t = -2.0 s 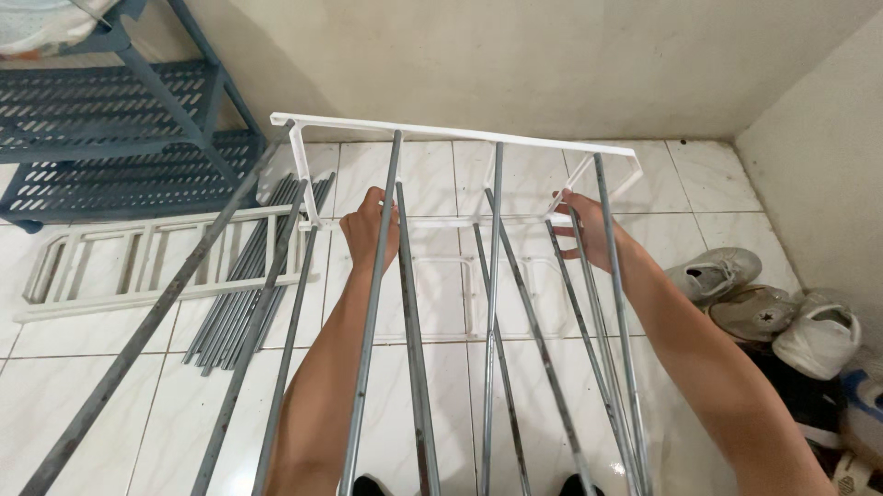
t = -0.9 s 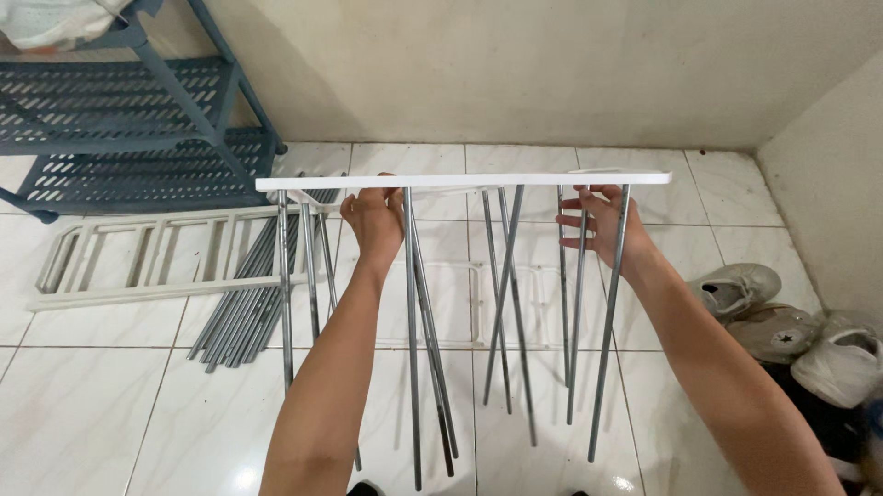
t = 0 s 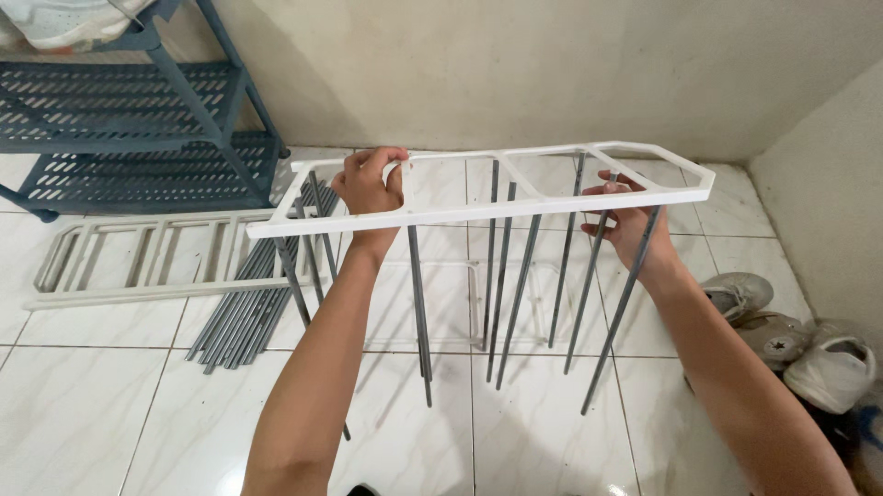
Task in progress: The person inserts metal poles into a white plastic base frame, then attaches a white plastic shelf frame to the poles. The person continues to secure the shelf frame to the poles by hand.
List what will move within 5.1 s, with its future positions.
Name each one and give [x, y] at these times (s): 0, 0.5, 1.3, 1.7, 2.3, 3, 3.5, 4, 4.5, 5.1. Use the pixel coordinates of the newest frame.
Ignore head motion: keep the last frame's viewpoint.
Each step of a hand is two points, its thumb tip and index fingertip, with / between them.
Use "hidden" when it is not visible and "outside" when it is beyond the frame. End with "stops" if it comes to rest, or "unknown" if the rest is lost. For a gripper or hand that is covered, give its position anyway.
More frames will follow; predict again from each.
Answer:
white plastic frame with metal poles: [490, 185] [496, 169] [498, 161] [490, 176] [484, 187] [489, 196] [513, 222] [519, 246] [529, 240] [519, 255]
white plastic base frame: [466, 303] [466, 303] [466, 303] [466, 303] [452, 256] [456, 271] [468, 292] [477, 311] [483, 308] [479, 302]
left hand: [400, 168]/[406, 159] [397, 142]/[399, 133] [397, 117]/[395, 113] [399, 151]/[385, 129] [392, 281]/[391, 272] [405, 322]/[411, 312] [419, 339]/[420, 328] [426, 344]/[424, 340] [432, 312]/[436, 303] [438, 312]/[438, 305]
right hand: [611, 182]/[601, 175] [630, 163]/[618, 159] [613, 161]/[604, 155] [595, 186]/[585, 187] [542, 281]/[542, 268] [546, 323]/[537, 306] [556, 343]/[551, 335] [575, 361]/[569, 349] [565, 332]/[563, 331] [553, 337]/[551, 327]

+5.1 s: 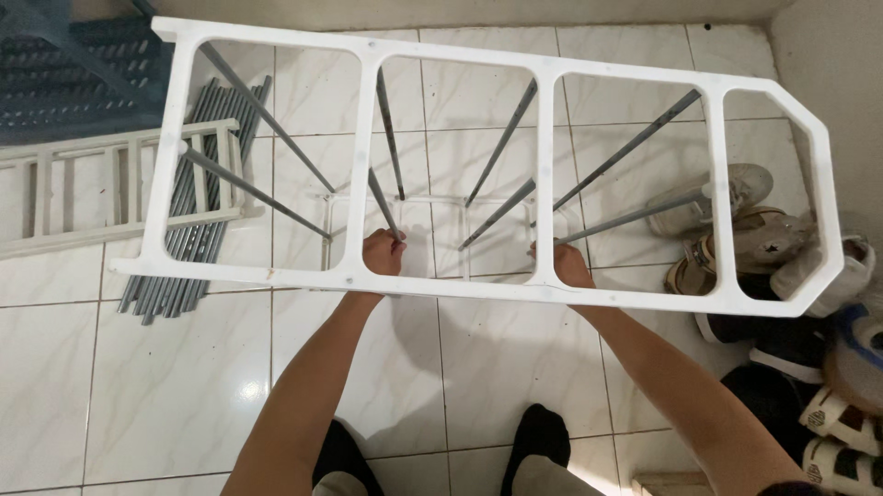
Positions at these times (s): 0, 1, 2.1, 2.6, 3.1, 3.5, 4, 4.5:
white plastic frame with metal poles: [497, 169] [504, 128] [502, 135] [496, 145] [503, 151] [501, 147] [500, 146] [477, 118]
left hand: [403, 245]/[403, 237] [393, 231]/[393, 231] [395, 237]/[396, 235] [390, 240]/[393, 232] [391, 242]/[394, 233] [390, 241]/[393, 233] [390, 237]/[392, 228] [370, 282]/[360, 276]
right hand: [536, 263]/[534, 252] [554, 239]/[545, 236] [539, 230]/[542, 225] [540, 237]/[539, 236] [546, 236]/[538, 233] [545, 238]/[537, 236] [539, 234]/[535, 232] [563, 249]/[555, 241]

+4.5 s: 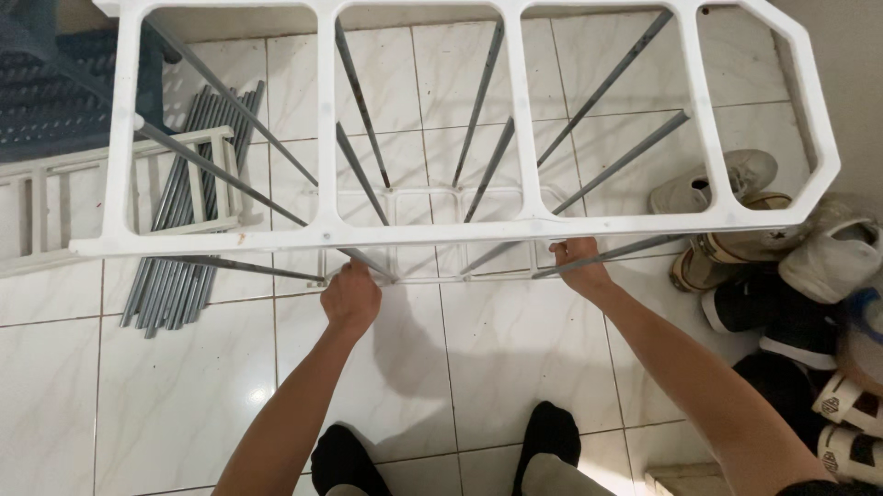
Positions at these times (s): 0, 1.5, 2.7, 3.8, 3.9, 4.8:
white plastic frame with metal poles: [472, 114] [437, 111] [344, 42] [353, 56] [350, 54] [363, 64]
white plastic base frame: [441, 231] [435, 228] [390, 209] stops
left hand: [367, 282]/[357, 276] [477, 281]/[484, 276] [440, 272]/[447, 254] [445, 265]/[456, 255] stops
right hand: [561, 245]/[554, 236] [528, 263]/[530, 258] [483, 249]/[484, 244] [483, 256]/[485, 245] [482, 253]/[484, 244] [491, 253]/[488, 246]

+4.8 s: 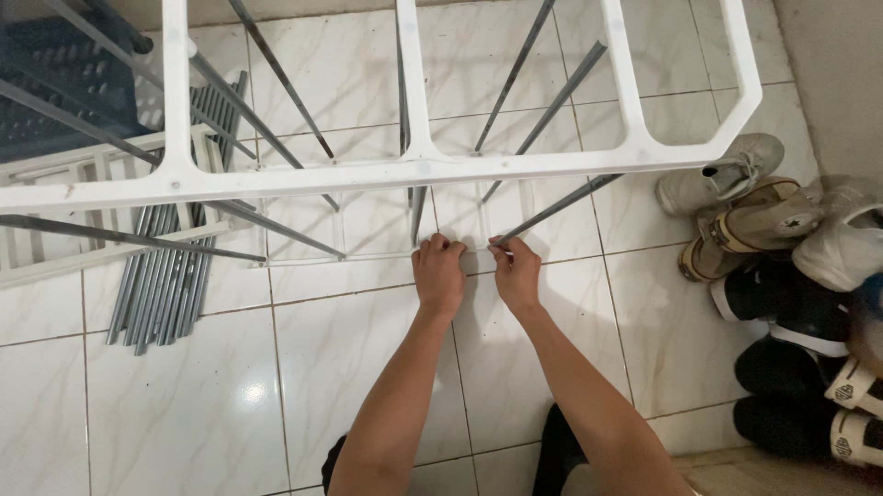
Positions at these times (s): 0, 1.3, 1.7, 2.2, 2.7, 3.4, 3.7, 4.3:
white plastic frame with metal poles: [359, 48] [371, 68] [371, 95] [373, 111] [364, 142] [370, 149] [372, 168] [380, 165]
white plastic base frame: [395, 209] [396, 212] [397, 222] [396, 223] [391, 225] [394, 227] [397, 239] [403, 245]
left hand: [453, 261]/[464, 251] [456, 268]/[464, 255] [461, 272]/[462, 265] [459, 248]/[459, 239] [458, 245]/[459, 223] [463, 249]/[462, 224] [468, 258]/[466, 237] [466, 248]/[468, 220]
right hand: [497, 248]/[494, 240] [496, 255]/[494, 249] [496, 265]/[491, 253] [504, 222]/[501, 208] [489, 218]/[488, 213] [492, 220]/[487, 216] [495, 230]/[491, 228] [518, 223]/[516, 204]

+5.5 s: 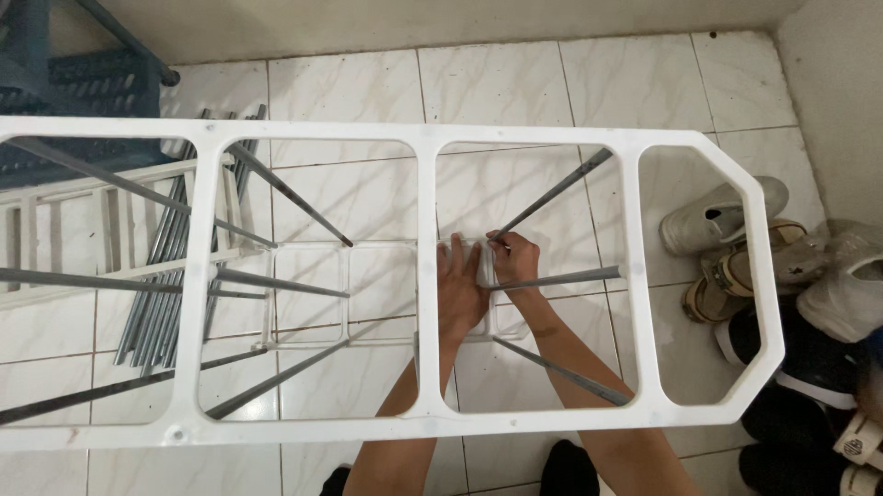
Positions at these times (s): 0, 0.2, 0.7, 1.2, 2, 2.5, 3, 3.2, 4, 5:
white plastic frame with metal poles: [370, 273] [371, 270] [384, 282] [388, 293] [384, 279] [387, 257] [368, 216] [371, 200] [373, 205] [367, 145]
white plastic base frame: [400, 292] [399, 289] [401, 291] [398, 290] [395, 285] [397, 284] [392, 289] [390, 288] [391, 281] [394, 274]
left hand: [477, 289]/[477, 245] [479, 288]/[477, 244] [475, 287]/[473, 240] [477, 284]/[468, 239] [480, 281]/[463, 237] [484, 284]/[463, 233] [468, 294]/[462, 251] [473, 313]/[461, 274] [467, 314]/[461, 283] [466, 322]/[465, 307]
right hand: [494, 241]/[491, 235] [494, 239]/[491, 233] [494, 240]/[493, 238] [491, 235]/[488, 234] [489, 232]/[488, 230] [492, 229]/[490, 219] [496, 288]/[484, 274] [487, 286]/[486, 275] [497, 272]/[488, 270] [490, 327]/[490, 308]

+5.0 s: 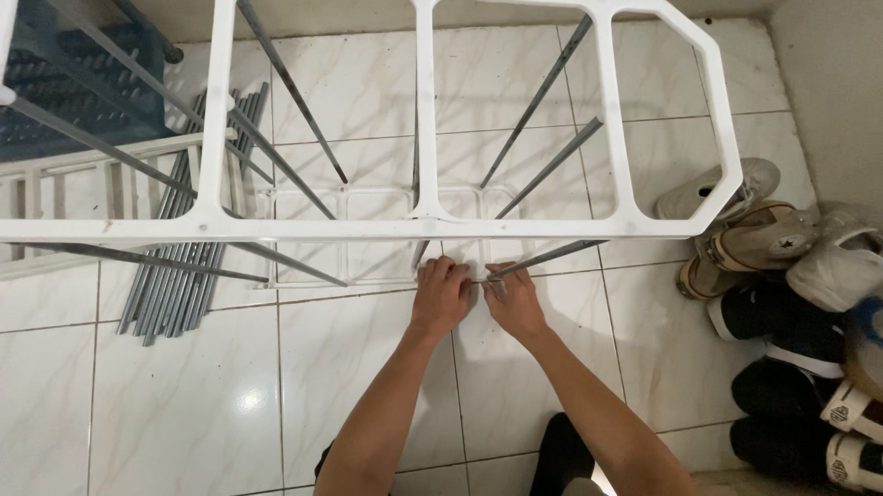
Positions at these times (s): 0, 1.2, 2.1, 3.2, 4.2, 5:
white plastic frame with metal poles: [373, 110] [378, 100] [464, 71] [492, 68] [492, 66] [494, 75]
white plastic base frame: [397, 237] [395, 233] [411, 232] stops
left hand: [467, 284]/[466, 270] [451, 291]/[459, 272] [421, 281]/[429, 266] [426, 275]/[432, 272] stops
right hand: [490, 286]/[490, 267] [492, 267]/[489, 266] [447, 273]/[448, 248] [453, 269]/[447, 262] [450, 267]/[447, 262] [446, 268]/[448, 265]

